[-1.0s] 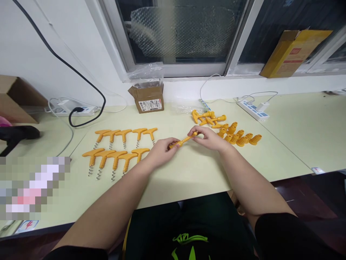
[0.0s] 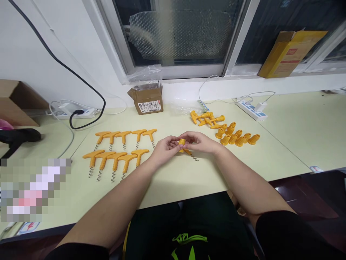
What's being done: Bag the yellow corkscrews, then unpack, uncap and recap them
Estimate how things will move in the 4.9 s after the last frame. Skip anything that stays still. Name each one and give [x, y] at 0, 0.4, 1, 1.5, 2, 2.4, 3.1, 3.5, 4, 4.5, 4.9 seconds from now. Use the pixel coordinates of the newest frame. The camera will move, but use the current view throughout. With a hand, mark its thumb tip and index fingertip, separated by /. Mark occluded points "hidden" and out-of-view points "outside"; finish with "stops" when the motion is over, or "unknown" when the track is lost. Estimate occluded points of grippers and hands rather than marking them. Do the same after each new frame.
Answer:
yellow T-handle corkscrew: [188, 151] [186, 148] [159, 132] stops
yellow T-handle corkscrew: hidden hidden hidden [207, 122] [210, 111] [181, 130] [192, 129] [191, 140] [165, 156] [168, 150] [155, 156]
yellow corkscrew cap: [182, 143] [205, 126] [217, 125] hidden hidden hidden hidden hidden hidden hidden hidden
yellow corkscrew cap: hidden hidden hidden hidden [201, 123] [177, 145] [165, 149] [157, 136] [176, 150] [210, 135] [221, 133]
left hand: [183, 145]/[180, 141] [188, 157]/[191, 152] [170, 143]/[164, 136] [170, 144]/[166, 134] [177, 144]/[177, 135] [182, 146]/[182, 139] [170, 140]/[174, 149] [158, 129]/[164, 132] [181, 143]/[179, 147] [168, 159]/[172, 158] [155, 165]/[160, 164]
right hand: [185, 147]/[180, 141] [205, 129]/[205, 124] [214, 128]/[214, 122] [205, 129]/[204, 124] [214, 113]/[216, 115] [187, 127]/[193, 128] [196, 130]/[196, 129] [191, 134]/[194, 131] [184, 150]/[178, 142] [211, 136]/[209, 133] [221, 136]/[220, 132]

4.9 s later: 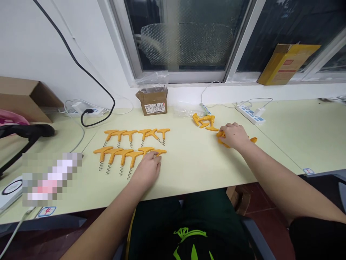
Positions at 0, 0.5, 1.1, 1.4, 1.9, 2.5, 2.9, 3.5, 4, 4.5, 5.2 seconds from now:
yellow T-handle corkscrew: [212, 126] [211, 124] [219, 111] [198, 128] [193, 134] [204, 126] [186, 140] [177, 141] [163, 154] stops
yellow corkscrew cap: [212, 118] [212, 118] [210, 118] [186, 135] [184, 148] [181, 142] [187, 148] [190, 136] [192, 134] stops
left hand: [159, 162]/[163, 161] [155, 158]/[157, 155] [155, 152]/[158, 150] [186, 141]/[185, 135] [188, 142]/[188, 145] [184, 137]/[187, 143] [190, 142]/[190, 144] [181, 142]/[182, 143] [161, 158]/[163, 158] [141, 141]/[141, 141] [156, 139]/[157, 136]
right hand: [221, 137]/[220, 134] [209, 133]/[208, 129] [215, 114]/[216, 113] [195, 126]/[197, 129] [194, 132]/[193, 134] [210, 119]/[207, 119] [187, 136]/[189, 135] [191, 138]/[194, 133] [193, 135]/[197, 132] stops

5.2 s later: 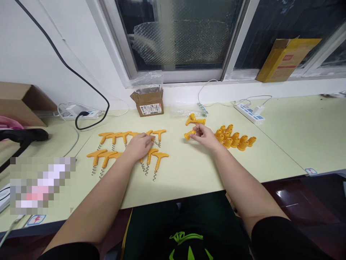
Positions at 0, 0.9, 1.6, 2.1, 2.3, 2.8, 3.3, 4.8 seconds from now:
yellow T-handle corkscrew: [159, 134] [159, 134] [159, 134] [153, 133] stops
yellow corkscrew cap: [189, 135] [190, 134] [190, 134] [189, 135] [190, 135] [198, 131] [214, 131] hidden
yellow corkscrew cap: [201, 122] [201, 122] [201, 122] [201, 122] [201, 122] [201, 122] [201, 122] [193, 130]
left hand: [152, 141]/[153, 138] [142, 149]/[136, 147] [141, 150]/[143, 144] [156, 140]/[156, 143] [152, 142]/[154, 141] [153, 141]/[155, 141] [164, 156]/[165, 155] [161, 151]/[159, 150]
right hand: [190, 136]/[194, 132] [190, 136]/[195, 132] [190, 136]/[195, 132] [190, 136]/[195, 132] [191, 136]/[195, 132] [197, 134]/[198, 130] [209, 132]/[210, 126] [191, 133]/[192, 128]

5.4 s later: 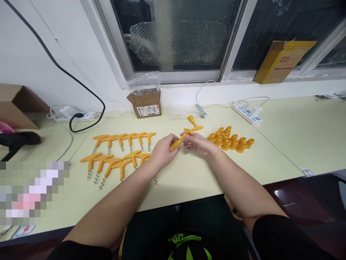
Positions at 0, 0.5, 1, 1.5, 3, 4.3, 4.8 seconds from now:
yellow T-handle corkscrew: [186, 134] [184, 138] [185, 141] [176, 140] [157, 137] stops
yellow T-handle corkscrew: [196, 127] [196, 127] [196, 127] [196, 127] [196, 127] [195, 127] [189, 134]
yellow corkscrew cap: [175, 145] [167, 147] [174, 148] [175, 148] [193, 132] [210, 136] [210, 136]
yellow corkscrew cap: [191, 119] [191, 119] [191, 119] [191, 119] [191, 119] [191, 119] [190, 127]
left hand: [181, 147]/[180, 143] [174, 144]/[173, 147] [178, 145]/[178, 144] [179, 144]/[180, 147] [160, 144]/[159, 140] [175, 158]/[178, 161] [171, 152]/[173, 152]
right hand: [185, 136]/[183, 137] [187, 139]/[186, 138] [185, 137]/[188, 134] [180, 151]/[175, 143] [196, 135]/[194, 130] [190, 135]/[194, 128] [189, 136]/[188, 134]

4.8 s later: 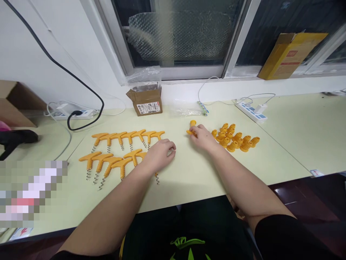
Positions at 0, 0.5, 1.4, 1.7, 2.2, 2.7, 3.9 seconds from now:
yellow T-handle corkscrew: [192, 132] [195, 130] [194, 133] [175, 158] [163, 160] [164, 168] [164, 168]
yellow corkscrew cap: [193, 124] [181, 142] [153, 126] [150, 126] [157, 127] [176, 142] [211, 130]
left hand: [172, 151]/[175, 151] [178, 148]/[178, 140] [149, 124]/[156, 129] [145, 121]/[153, 128] [153, 124]/[155, 129] [181, 148]/[174, 140] [178, 152]/[179, 144]
right hand: [191, 134]/[190, 132] [197, 122]/[195, 126] [192, 131]/[198, 127] [178, 161]/[176, 154] [168, 161]/[165, 151] [182, 139]/[181, 137] [187, 139]/[185, 132]

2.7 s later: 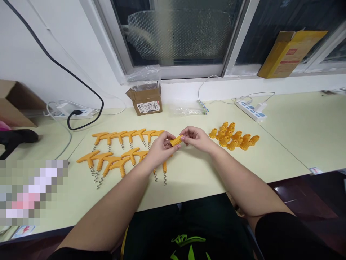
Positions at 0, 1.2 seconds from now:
yellow corkscrew cap: [176, 141] [211, 129]

